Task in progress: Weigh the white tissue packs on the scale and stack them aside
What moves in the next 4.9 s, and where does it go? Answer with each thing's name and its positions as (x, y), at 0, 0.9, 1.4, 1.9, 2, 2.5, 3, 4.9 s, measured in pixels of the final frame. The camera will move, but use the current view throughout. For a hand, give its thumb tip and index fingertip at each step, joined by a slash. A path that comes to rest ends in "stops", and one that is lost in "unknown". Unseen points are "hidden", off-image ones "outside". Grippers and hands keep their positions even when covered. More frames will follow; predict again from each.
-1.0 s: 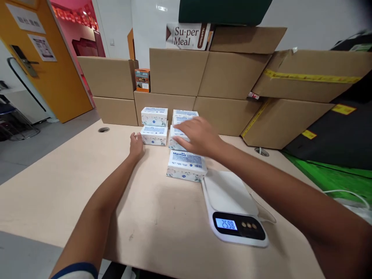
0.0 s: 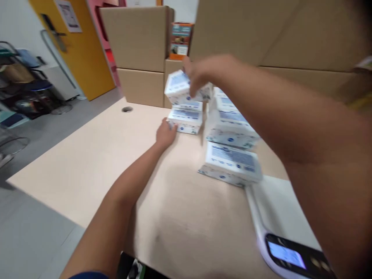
white Manhua tissue pack: (186, 88) (346, 216) (328, 211) (328, 211) (325, 209) (331, 211) (239, 140) (239, 140)
left hand: (175, 126)/(169, 121) (301, 247)/(290, 185) (312, 241)/(301, 184) (282, 233)/(306, 200) (284, 233)/(301, 198) (283, 233)/(301, 184) (283, 234)/(301, 184) (193, 109)/(185, 106)
right hand: (170, 95)/(179, 66) (360, 236)/outside (345, 238)/outside (360, 242)/outside (359, 242)/outside outside outside (313, 186)/(307, 169)

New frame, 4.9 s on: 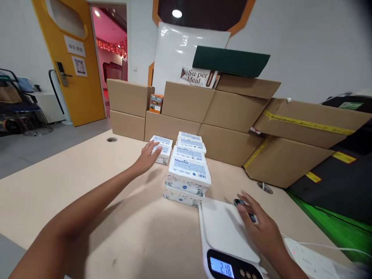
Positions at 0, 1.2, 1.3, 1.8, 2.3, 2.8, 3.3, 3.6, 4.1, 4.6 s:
white Manhua tissue pack: (161, 153) (175, 242) (223, 221) (244, 208) (249, 208) (251, 210) stops
left hand: (162, 144)/(160, 141) (155, 264)/(176, 223) (203, 237)/(218, 214) (216, 215)/(235, 206) (217, 215)/(233, 203) (222, 224)/(230, 203) (223, 223)/(234, 205) (222, 225)/(233, 207) (223, 229)/(233, 208) (221, 227)/(234, 209)
right hand: (238, 203)/(239, 193) (258, 230)/(266, 206) (263, 225)/(266, 203) (274, 219)/(270, 201) (266, 229)/(272, 203) (284, 231)/(282, 206) (285, 229)/(281, 206) (289, 230)/(286, 206) stops

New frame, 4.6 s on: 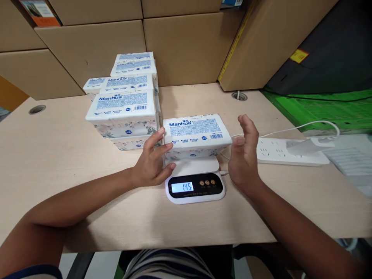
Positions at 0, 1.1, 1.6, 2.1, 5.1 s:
white Manhua tissue pack: (196, 136) (195, 137) (205, 153) (143, 217) (134, 160)
white Manhua tissue pack: (95, 85) (95, 85) (95, 85) (95, 85) (228, 138)
left hand: (173, 165)/(171, 146) (173, 164)/(169, 141) (172, 189)/(171, 191) (113, 251)/outside (183, 168)/(213, 100)
right hand: (236, 140)/(240, 113) (231, 136)/(224, 121) (229, 174)/(230, 134) (159, 209)/(147, 189) unknown

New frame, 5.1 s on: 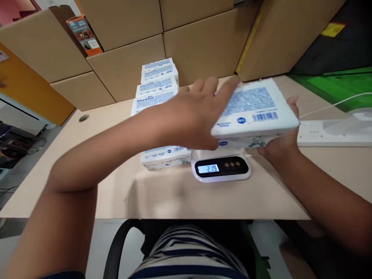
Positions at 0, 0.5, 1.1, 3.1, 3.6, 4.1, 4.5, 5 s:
white Manhua tissue pack: (253, 115) (228, 128) (221, 128) (224, 129) stops
left hand: (212, 144)/(236, 85) (212, 144)/(223, 108) (212, 232)/(224, 198) (210, 225)/(219, 209) (211, 223)/(219, 208) (211, 224)/(219, 210) (211, 223)/(219, 210) (209, 228)/(217, 212)

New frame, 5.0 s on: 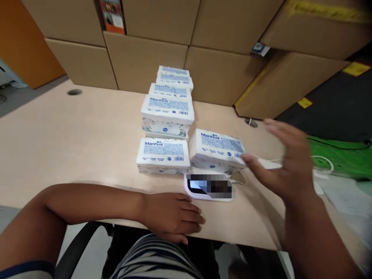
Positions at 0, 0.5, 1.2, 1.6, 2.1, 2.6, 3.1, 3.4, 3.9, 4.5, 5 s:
white Manhua tissue pack: (217, 151) (220, 139) (160, 142) (163, 134) stops
left hand: (189, 245)/(197, 229) (187, 251)/(187, 238) (187, 216)/(188, 213) (188, 188)/(170, 191) (183, 183)/(166, 180) (183, 194)/(164, 187) (185, 196)/(171, 178) (212, 204)/(186, 191) (205, 183)/(181, 175) (200, 180)/(182, 173) (199, 189)/(182, 178)
right hand: (238, 158)/(252, 128) (213, 161)/(221, 109) (166, 156)/(161, 126) (219, 157)/(220, 135) (228, 162)/(220, 142) (227, 160)/(222, 139) (222, 157)/(236, 133) (219, 157)/(232, 133) (220, 155)/(229, 133) (220, 157)/(225, 134) (221, 157)/(224, 135)

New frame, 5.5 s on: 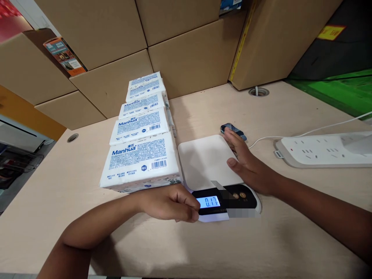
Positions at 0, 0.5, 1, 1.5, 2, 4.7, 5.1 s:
white Manhua tissue pack: (141, 163) (141, 163) (141, 163) (141, 163) (141, 163) (220, 152) (221, 153)
left hand: (198, 224)/(174, 217) (199, 225)/(174, 217) (199, 233)/(172, 218) (196, 232)/(170, 220) (194, 274)/(166, 261) unknown
right hand: (226, 161)/(222, 131) (226, 161)/(221, 132) (225, 161)/(220, 132) (225, 161)/(220, 133) (225, 160)/(225, 130) (241, 175)/(255, 142) (244, 175)/(255, 143)

